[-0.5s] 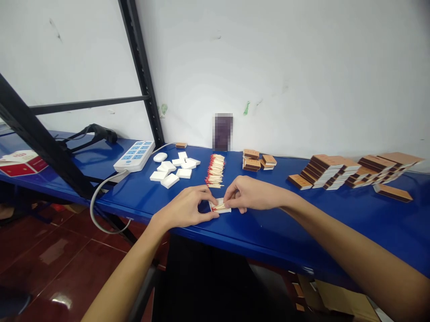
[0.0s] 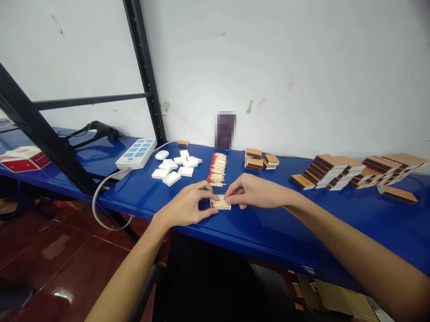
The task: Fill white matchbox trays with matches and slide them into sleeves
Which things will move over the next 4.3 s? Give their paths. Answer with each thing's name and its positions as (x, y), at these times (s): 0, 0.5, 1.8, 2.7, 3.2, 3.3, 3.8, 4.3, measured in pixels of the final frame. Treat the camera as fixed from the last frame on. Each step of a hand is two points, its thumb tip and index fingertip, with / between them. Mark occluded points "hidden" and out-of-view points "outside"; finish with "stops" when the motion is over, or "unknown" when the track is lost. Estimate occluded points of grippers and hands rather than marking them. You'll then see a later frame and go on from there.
left hand: (218, 211)/(222, 202) (218, 211)/(220, 203) (217, 209)/(219, 200) (217, 210)/(218, 202) (210, 191)/(213, 187) (202, 186)/(208, 184) (201, 190)/(210, 182) (202, 190)/(212, 182)
right hand: (227, 203)/(225, 207) (227, 203)/(226, 205) (226, 203)/(223, 204) (225, 188)/(225, 194) (223, 187)/(220, 189) (223, 187)/(221, 190) (223, 187)/(222, 190) (222, 185)/(220, 186)

